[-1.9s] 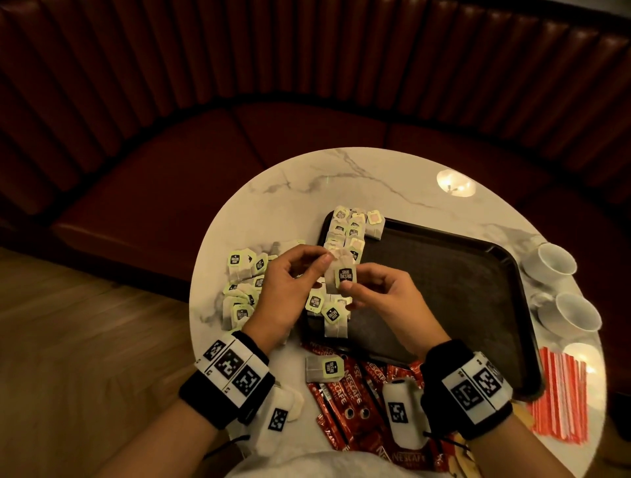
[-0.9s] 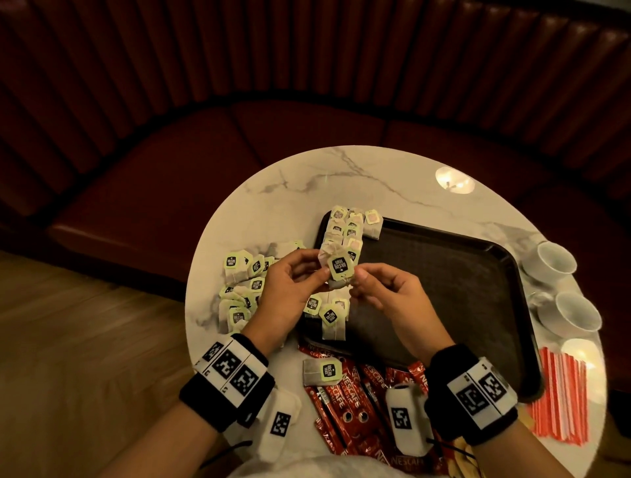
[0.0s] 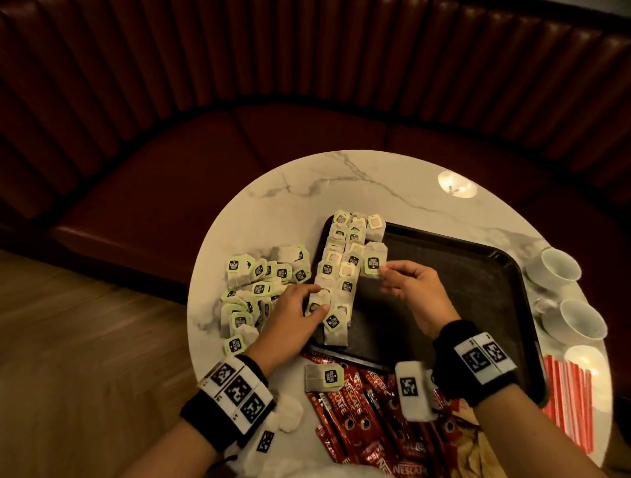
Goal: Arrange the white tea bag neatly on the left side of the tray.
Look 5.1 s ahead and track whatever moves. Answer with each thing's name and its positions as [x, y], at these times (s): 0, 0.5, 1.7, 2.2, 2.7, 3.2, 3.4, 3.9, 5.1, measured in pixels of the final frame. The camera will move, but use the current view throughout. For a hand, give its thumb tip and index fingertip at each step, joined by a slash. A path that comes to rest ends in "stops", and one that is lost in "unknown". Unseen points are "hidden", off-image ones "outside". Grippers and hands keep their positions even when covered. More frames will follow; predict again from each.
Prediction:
white tea bag with green tag: [374, 260] [377, 241] stops
white tea bag with green tag: [323, 376] [323, 376] [318, 375] [307, 372] [270, 348] hidden hidden hidden hidden
white tea bag: [288, 413] [288, 413] [284, 416] [249, 366] [238, 349] hidden hidden hidden hidden
bunch of white tea bags: hidden hidden hidden hidden hidden [258, 338] [258, 337] [259, 342] [298, 305]
left hand: [327, 303]/[320, 284] [300, 324]/[307, 285] [289, 417]/[294, 387] [259, 366]/[254, 365] [247, 349]/[236, 339] [256, 345]/[228, 309] [257, 347]/[234, 316] [257, 349]/[245, 331] [310, 310]/[317, 286]
right hand: [381, 270]/[377, 266] [380, 247]/[382, 246] [320, 386]/[315, 360] [314, 374]/[304, 365] [271, 353]/[270, 321] [261, 358]/[286, 308] [259, 361]/[279, 328] [269, 357]/[271, 343] [306, 303]/[309, 279]

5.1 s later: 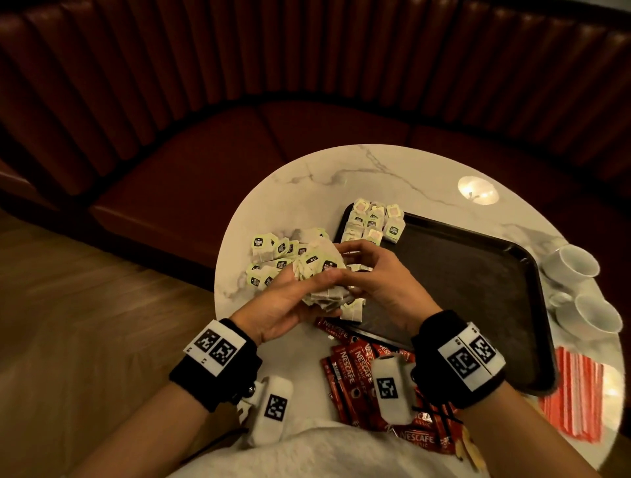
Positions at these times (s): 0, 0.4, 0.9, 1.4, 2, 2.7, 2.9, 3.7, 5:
bunch of white tea bags: [321, 271] [316, 265] [312, 264] [315, 263] [317, 264] [305, 271] [310, 279] [322, 278] [319, 248]
white tea bag with green tag: hidden [332, 265] [349, 248] [341, 247] [349, 243] [402, 239] [396, 238] [392, 236] [395, 220]
left hand: [333, 274]/[339, 256] [341, 278]/[341, 243] [329, 250]/[333, 242] [334, 246]/[334, 241] [340, 260]/[337, 247] [323, 266]/[319, 254] [329, 275]/[326, 264] [339, 271]/[335, 265] [339, 242]/[340, 235]
right hand: [329, 269]/[332, 250] [338, 264]/[338, 266] [361, 241]/[360, 240] [349, 269]/[357, 236] [366, 260]/[371, 238] [405, 252]/[406, 249] [396, 250]/[401, 250] [407, 235]/[405, 230] [379, 247]/[371, 242]

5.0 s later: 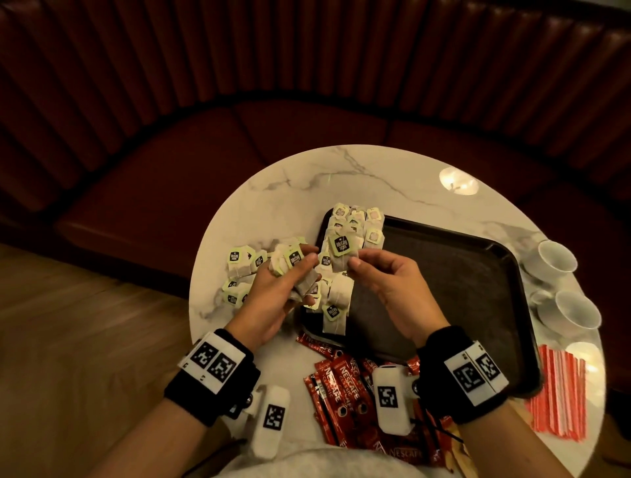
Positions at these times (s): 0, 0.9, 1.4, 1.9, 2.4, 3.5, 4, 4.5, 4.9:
bunch of white tea bags: [294, 265] [294, 272] [283, 277] [283, 279] [281, 280] [309, 262] [313, 263] [303, 283] [296, 286]
white tea bag with green tag: [343, 248] [366, 244] stops
white tea bag with green tag: [340, 290] [340, 290] [340, 290] [340, 290] [343, 285] [344, 268] [348, 269] [368, 265] [367, 266]
left hand: [315, 257]/[316, 250] [311, 261]/[315, 256] [301, 265]/[304, 264] [300, 267]/[304, 266] [299, 269]/[302, 266] [331, 259]/[332, 256] [342, 267]/[342, 251] [320, 273]/[324, 271] [309, 268]/[319, 271]
right hand: [357, 262]/[349, 255] [374, 260]/[372, 255] [380, 256]/[384, 254] [345, 280]/[360, 280] [332, 293]/[354, 275] [357, 264]/[338, 262] [359, 283]/[354, 276] [375, 277]/[375, 275] [372, 268]/[376, 260]

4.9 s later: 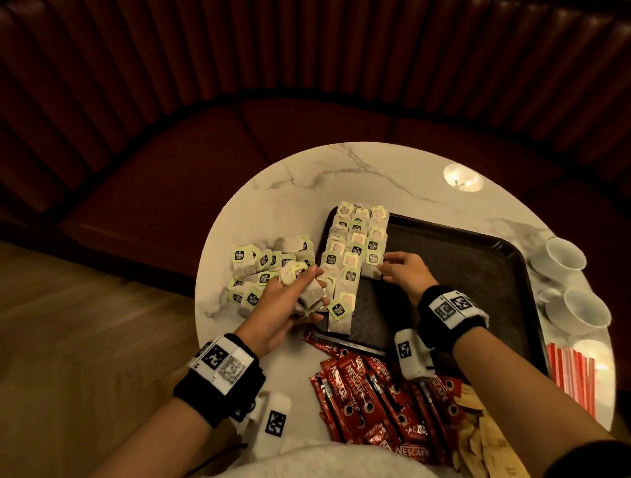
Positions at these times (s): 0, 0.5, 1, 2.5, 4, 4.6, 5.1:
bunch of white tea bags: [302, 285] [312, 278] [305, 269] [311, 289] [310, 269] [308, 286] [306, 286]
white tea bag with green tag: hidden [329, 271] [341, 258] [370, 277] hidden [371, 270] [371, 270]
white tea bag with green tag: hidden hidden hidden hidden [356, 265] [378, 285] [368, 291]
left hand: [315, 267]/[324, 270] [324, 261]/[338, 271] [334, 263]/[331, 255] [326, 274]/[330, 278] [342, 270]/[337, 263] [319, 281]/[325, 269] [319, 279]/[318, 270]
right hand: [377, 266]/[381, 258] [339, 276]/[335, 270] [352, 274]/[354, 258] [368, 293]/[381, 278] [362, 285]/[356, 273] [384, 296]/[388, 293] [377, 286]/[375, 284]

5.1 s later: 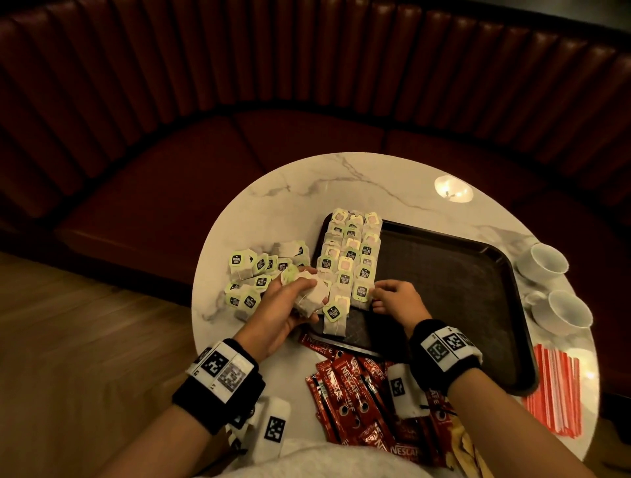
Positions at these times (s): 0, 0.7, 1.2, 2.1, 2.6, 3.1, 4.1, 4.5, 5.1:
bunch of white tea bags: [303, 287] [306, 276] [304, 274] [315, 266] [307, 263] stops
white tea bag with green tag: [313, 293] [320, 281] [338, 268] [343, 258] [340, 255] [338, 247] [334, 252] stops
left hand: [315, 281]/[314, 272] [314, 264]/[330, 258] [311, 257]/[324, 259] [345, 267]/[343, 262] [331, 255]/[335, 262] [325, 244]/[327, 241] [328, 249]/[330, 251] [330, 251]/[336, 252] [332, 254]/[340, 251]
right hand: [371, 289]/[369, 288] [326, 291]/[326, 283] [345, 283]/[353, 262] [340, 279]/[343, 270] [351, 269]/[348, 253] [359, 265]/[358, 259] [355, 268]/[355, 264] [364, 272]/[363, 266] [355, 274]/[357, 264]

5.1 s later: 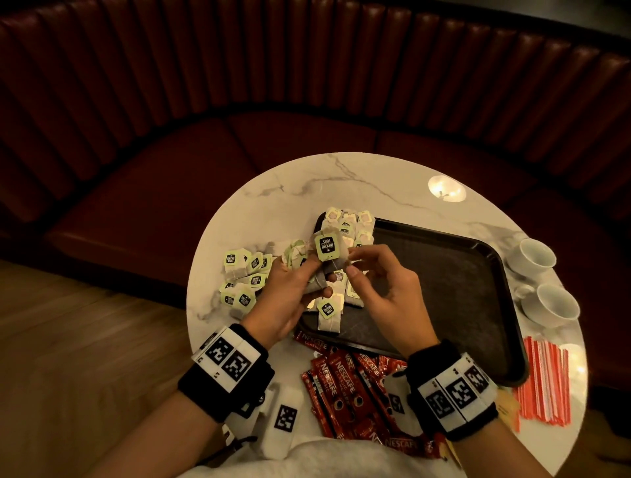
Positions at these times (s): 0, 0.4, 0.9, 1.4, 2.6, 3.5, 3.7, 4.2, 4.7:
bunch of white tea bags: [301, 261] [306, 264] [303, 261] [306, 263] [296, 286] [309, 275] [308, 274] [299, 270] [296, 266]
white tea bag with green tag: [330, 248] [337, 255] [343, 256] [344, 257] [352, 305] hidden hidden [352, 311] [352, 311]
white tea bag with green tag: hidden hidden hidden hidden hidden [320, 282] [323, 287] [336, 268] [332, 262]
left hand: [325, 250]/[332, 247] [333, 254]/[340, 252] [332, 247]/[331, 250] [335, 248]/[335, 252] [305, 260]/[319, 273] [311, 253]/[338, 261] [319, 257]/[340, 266] [331, 267]/[329, 262] [327, 260]/[326, 255]
right hand: [347, 268]/[348, 258] [350, 266]/[351, 250] [360, 266]/[358, 253] [350, 273]/[354, 251] [357, 315]/[365, 308] [333, 288]/[328, 284] [337, 291]/[332, 291] [349, 285]/[349, 277] [349, 288]/[347, 276]

